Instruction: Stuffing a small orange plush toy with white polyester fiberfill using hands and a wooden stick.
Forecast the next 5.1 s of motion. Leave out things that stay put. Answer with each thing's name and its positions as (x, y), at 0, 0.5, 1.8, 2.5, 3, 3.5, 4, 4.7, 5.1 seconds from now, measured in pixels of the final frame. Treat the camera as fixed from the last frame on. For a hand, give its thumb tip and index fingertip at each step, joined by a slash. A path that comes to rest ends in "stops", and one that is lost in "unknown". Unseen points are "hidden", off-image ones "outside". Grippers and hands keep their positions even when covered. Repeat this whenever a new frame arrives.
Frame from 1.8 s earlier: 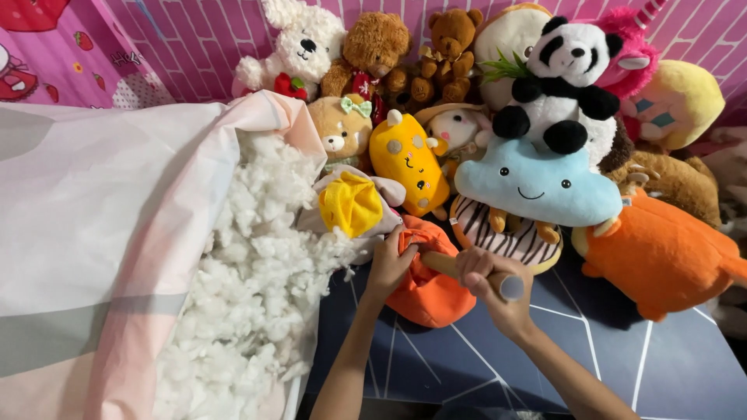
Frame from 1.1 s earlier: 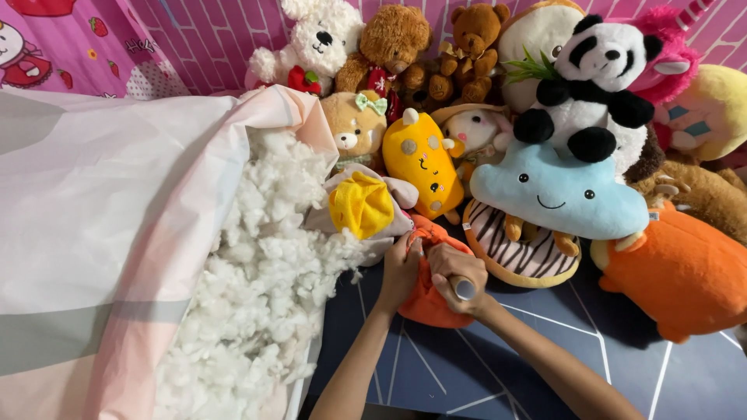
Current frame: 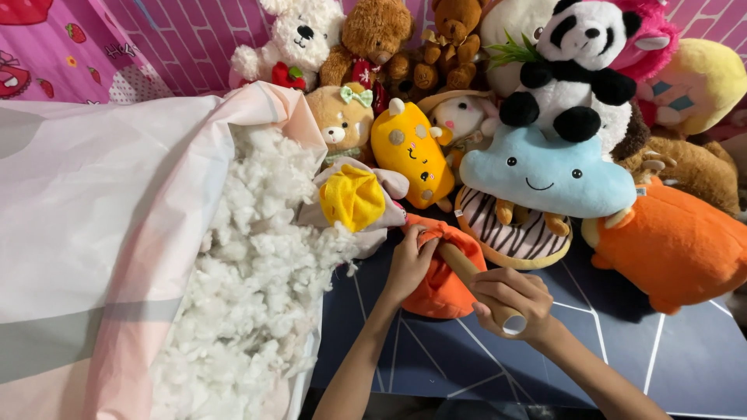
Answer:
brown tube-shaped stuffing stick: (479, 285) (462, 283) (463, 288) (479, 297) (457, 289) (478, 289) (450, 284) (508, 283) (499, 297)
left hand: (434, 238)/(430, 233) (423, 243)/(425, 254) (412, 240)/(427, 229) (417, 239)/(427, 230) (417, 242)/(428, 238) (419, 236)/(427, 229) (414, 236)/(422, 237) (427, 236)/(435, 225) (433, 246)/(441, 231)
right hand: (472, 301)/(471, 294) (454, 294)/(455, 288) (455, 305)/(456, 296) (473, 316)/(473, 308) (444, 293)/(445, 287) (478, 302)/(470, 294) (438, 285)/(442, 281) (531, 297)/(520, 286) (505, 314)/(504, 303)

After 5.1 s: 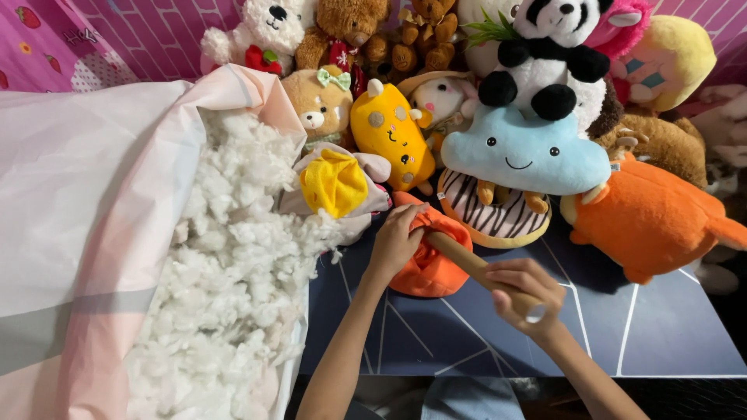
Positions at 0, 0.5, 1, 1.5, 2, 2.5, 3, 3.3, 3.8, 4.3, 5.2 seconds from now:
brown tube-shaped stuffing stick: (483, 273) (449, 273) (526, 280) (553, 272) (538, 257) stops
left hand: (418, 229)/(425, 213) (415, 225)/(422, 217) (429, 235)/(433, 215) (448, 245)/(440, 222) (428, 247)/(421, 221) (412, 244)/(407, 223) (402, 244)/(400, 223) (408, 245)/(401, 223) (401, 240)/(402, 223) (408, 252)/(406, 241) (406, 249)/(413, 234)
right hand: (489, 290)/(488, 279) (444, 281)/(443, 278) (553, 288)/(538, 281) (533, 282)/(544, 281) (511, 291)/(520, 252) (438, 237)/(426, 224) (437, 232)/(426, 217) (434, 233)/(426, 217) (419, 246)/(427, 244) (429, 250)/(427, 245) (440, 248)/(431, 231)

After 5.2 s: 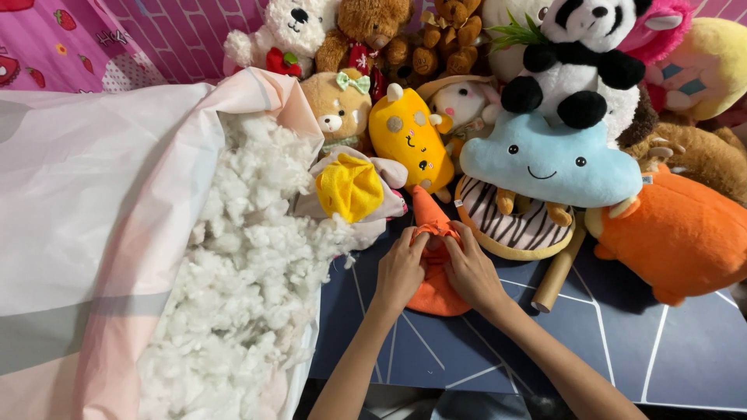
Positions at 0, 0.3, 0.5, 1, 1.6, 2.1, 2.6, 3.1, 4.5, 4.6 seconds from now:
left hand: (418, 259)/(426, 244) (415, 256)/(417, 252) (416, 265)/(422, 252) (415, 264)/(423, 245) (419, 248)/(423, 246) (417, 243)/(425, 235) (413, 240)/(419, 236) (415, 251)/(423, 248) (292, 351)/(252, 293) (294, 353)/(254, 292)
right hand: (454, 259)/(445, 241) (452, 261)/(443, 247) (451, 261)/(443, 248) (449, 257)/(438, 245) (446, 254)/(438, 239) (447, 247)/(437, 235) (448, 248)/(437, 236) (452, 253)/(438, 239) (298, 287)/(291, 232) (295, 289)/(297, 256)

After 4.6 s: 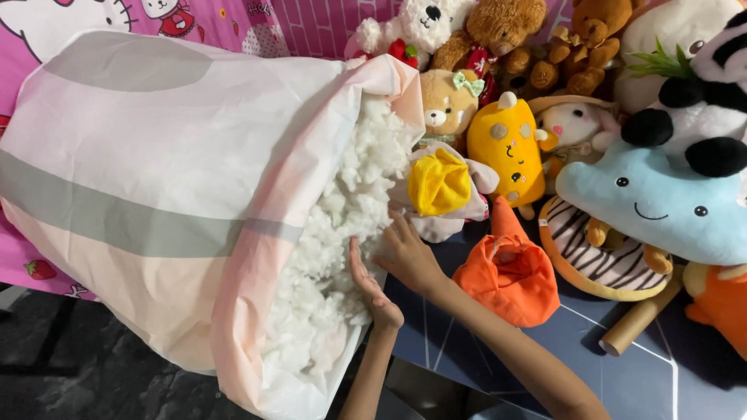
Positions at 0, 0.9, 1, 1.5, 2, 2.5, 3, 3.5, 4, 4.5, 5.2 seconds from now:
clump of white fiberfill: (379, 243) (425, 242) (439, 242) (535, 255) (513, 267) (519, 268) (521, 268) (514, 266) (514, 269) (514, 268) (505, 270)
left hand: (376, 311)/(349, 250) (395, 303)/(365, 255) (413, 308)/(389, 262) (493, 262)/(489, 236) (500, 244)/(508, 233) (496, 262)/(513, 229) (502, 270)/(516, 230) (494, 256)/(510, 224) (505, 260)/(515, 220) (502, 256)/(509, 219) (501, 266)/(512, 224)
right hand: (374, 259)/(384, 230) (444, 249)/(428, 225) (456, 245)/(441, 222) (561, 268)/(550, 227) (521, 265)/(509, 259) (517, 281)/(523, 253) (533, 264)/(551, 260) (525, 271)/(530, 259) (523, 272)/(526, 239) (513, 281)/(524, 240) (517, 273)/(530, 262)

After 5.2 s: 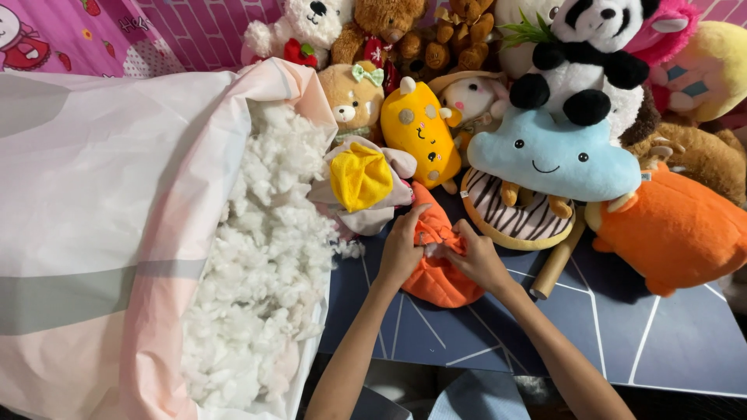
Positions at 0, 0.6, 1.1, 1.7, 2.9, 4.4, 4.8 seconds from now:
brown tube-shaped stuffing stick: (559, 258) (559, 258) (559, 258) (559, 258) (559, 258) (472, 270) (440, 274)
left hand: (429, 246)/(430, 205) (435, 242)/(437, 202) (434, 243)/(447, 213) (428, 235)/(429, 224) (443, 249)/(442, 229) (419, 234)/(416, 225) (419, 233)/(417, 223)
right hand: (445, 249)/(454, 236) (456, 235)/(465, 239) (459, 239)/(466, 247) (452, 241)/(463, 242) (454, 246)/(464, 239) (469, 277)/(481, 294) (421, 286)/(435, 294)

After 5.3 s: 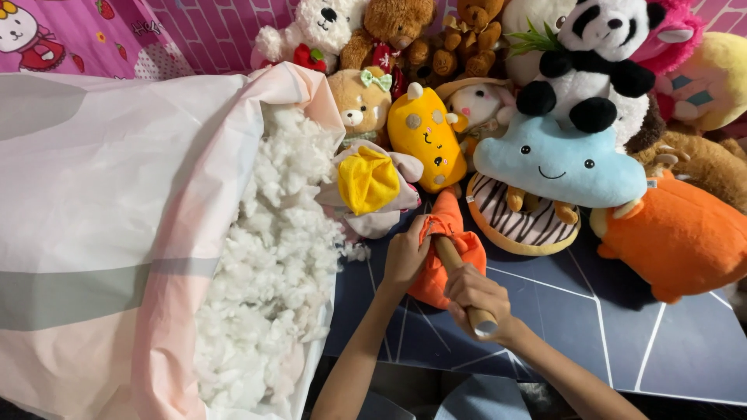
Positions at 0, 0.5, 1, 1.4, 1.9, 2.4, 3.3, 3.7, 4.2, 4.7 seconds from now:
brown tube-shaped stuffing stick: (463, 283) (459, 264) (493, 294) (483, 275) (482, 252) (467, 257) (462, 252) (490, 269) (478, 280) (463, 262)
right hand: (447, 303)/(457, 314) (436, 263)/(443, 273) (491, 305)/(501, 321) (476, 273)/(486, 298) (484, 248)/(487, 272) (452, 254)/(461, 274) (447, 246)/(452, 266) (496, 285)/(487, 270) (471, 293)/(469, 279) (448, 262)/(449, 257)

